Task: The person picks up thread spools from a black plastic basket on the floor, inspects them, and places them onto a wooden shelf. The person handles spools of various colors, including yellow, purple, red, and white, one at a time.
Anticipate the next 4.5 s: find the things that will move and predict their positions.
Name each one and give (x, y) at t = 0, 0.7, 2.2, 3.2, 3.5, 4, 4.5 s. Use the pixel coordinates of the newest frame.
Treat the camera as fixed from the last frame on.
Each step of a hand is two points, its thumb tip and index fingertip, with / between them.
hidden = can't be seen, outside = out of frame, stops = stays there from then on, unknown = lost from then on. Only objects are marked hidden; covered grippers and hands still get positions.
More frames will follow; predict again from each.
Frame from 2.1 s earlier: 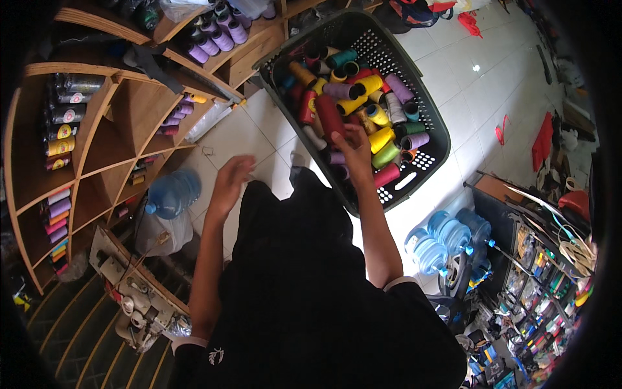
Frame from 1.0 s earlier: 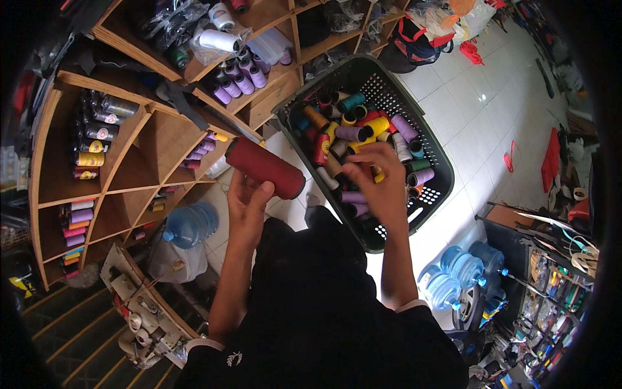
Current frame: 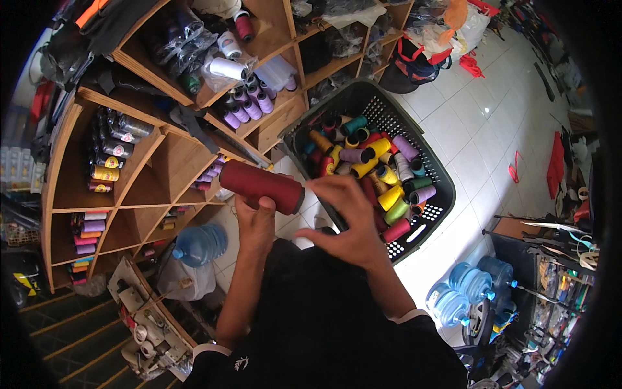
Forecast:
dark red thread spool: (261, 187) (260, 201) (252, 206) (279, 204) (307, 199) (355, 191) (356, 195)
left hand: (266, 207)/(264, 171) (270, 217)/(256, 182) (237, 204)/(250, 181) (284, 208)/(268, 183) (303, 210)/(292, 184) (271, 242)/(268, 244) (259, 300)/(259, 305)
right hand: (308, 221)/(314, 183) (337, 185)/(326, 185) (291, 214)/(294, 213) (296, 226)/(298, 193) (305, 226)/(314, 192) (351, 205)/(364, 193) (318, 174)/(310, 160)

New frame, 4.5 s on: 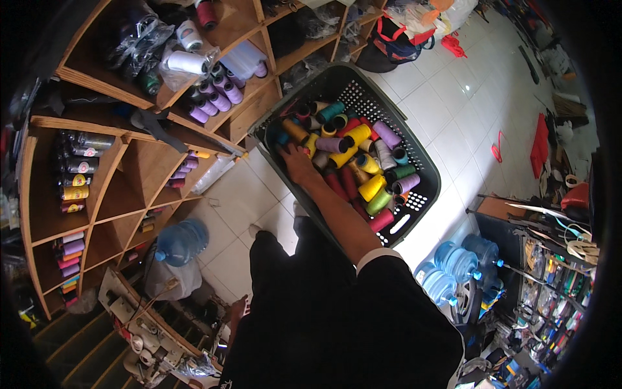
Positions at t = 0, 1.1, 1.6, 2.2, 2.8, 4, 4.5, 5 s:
dark red thread spool: hidden (254, 201) (238, 202) (235, 198) (229, 225) (243, 209) (233, 212) (235, 208)
left hand: (246, 295)/(248, 300) (230, 185)/(239, 178) (220, 195)/(216, 188) (205, 197)/(227, 188) (214, 260)/(229, 215) (210, 213)/(233, 186) (194, 200)/(233, 183) (194, 212)/(217, 183)
right hand: (293, 165)/(283, 150) (297, 238)/(304, 230) (265, 250)/(267, 234) (270, 227)/(278, 233) (254, 252)/(252, 235) (259, 247)/(259, 237) (272, 222)/(275, 217) (265, 251)/(245, 222)

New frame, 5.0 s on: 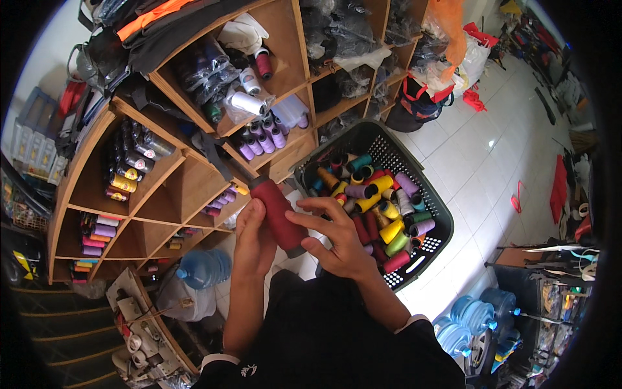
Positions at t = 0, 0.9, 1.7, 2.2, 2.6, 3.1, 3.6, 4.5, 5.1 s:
dark red thread spool: (279, 216) (282, 216) (291, 211) (284, 220) (271, 220) (263, 210) (269, 207) (276, 212) (261, 210)
left hand: (253, 201)/(273, 188) (267, 215)/(270, 194) (287, 218)/(283, 197) (289, 235)/(280, 206) (288, 233)/(265, 206) (282, 219)/(250, 208) (289, 215)/(254, 204) (294, 214)/(261, 213) (261, 208)/(255, 199)
right hand: (301, 241)/(292, 213) (293, 231)/(298, 209) (299, 241)/(308, 213) (293, 242)/(303, 218) (287, 233)/(293, 209) (286, 218)/(286, 207) (321, 201)/(323, 203) (300, 212)/(304, 203) (371, 188)/(375, 176)

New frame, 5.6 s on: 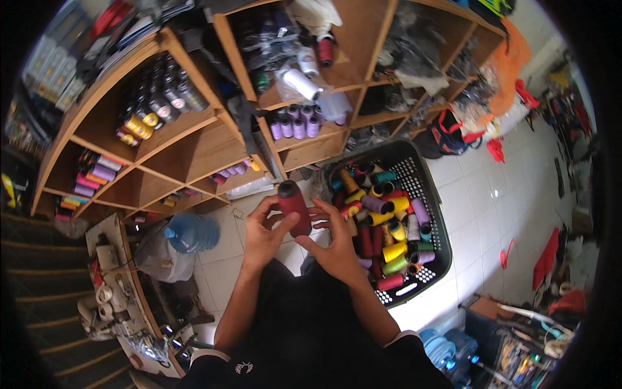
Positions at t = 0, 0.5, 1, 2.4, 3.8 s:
dark red thread spool: (294, 209) (241, 216) (197, 205) hidden hidden
left hand: (295, 216)/(290, 200) (247, 231)/(239, 212) (203, 215)/(195, 202) (215, 115)/(213, 112) (206, 132)/(204, 130)
right hand: (301, 236)/(315, 202) (246, 233)/(247, 208) (205, 217)/(202, 199) (209, 119)/(214, 111) (216, 133)/(217, 131)

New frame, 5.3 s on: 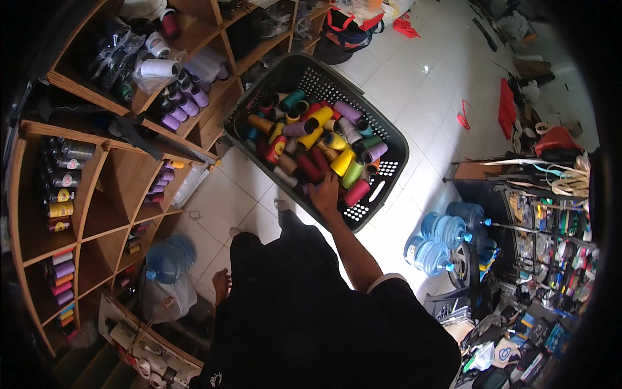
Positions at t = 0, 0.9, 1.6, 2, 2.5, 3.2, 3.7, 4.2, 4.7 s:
dark red thread spool: (309, 168) (287, 125) (277, 128) stops
teal thread spool: (293, 98) (293, 98) (293, 98) (288, 99) (298, 100) (178, 193) (156, 224) (170, 217) (145, 226)
left hand: (225, 268)/(227, 271) (235, 283)/(236, 284) (235, 286)/(237, 286) (242, 297)/(244, 299) (219, 257)/(221, 258) (184, 218)/(190, 163) (157, 244)/(164, 187) (171, 220)/(168, 197) (142, 242)/(153, 198)
right hand: (311, 187)/(325, 174) (291, 133)/(297, 135) (309, 120)/(318, 113) (284, 116)/(285, 98) (309, 109)/(311, 99) (232, 198)/(222, 173) (193, 209)/(200, 203) (189, 218)/(190, 211) (187, 240)/(166, 200)

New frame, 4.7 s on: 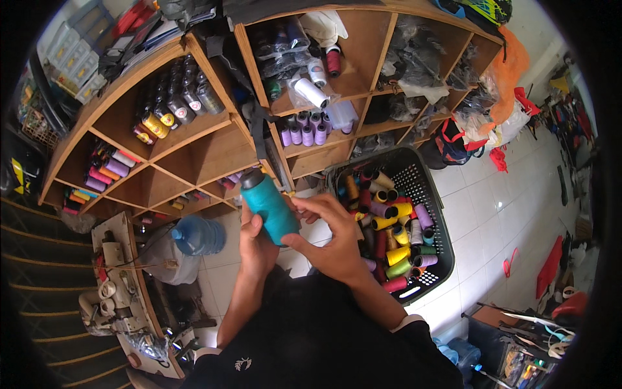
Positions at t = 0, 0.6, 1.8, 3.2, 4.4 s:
teal thread spool: (270, 207) (260, 206) (268, 208) (252, 211) (235, 209)
left hand: (255, 216)/(273, 191) (257, 219)/(256, 184) (265, 222)/(254, 189) (234, 191)/(247, 183) (243, 227)/(230, 201)
right hand: (285, 238)/(294, 202) (297, 222)/(302, 208) (281, 242)/(291, 199) (274, 238)/(284, 208) (248, 226)/(247, 205)

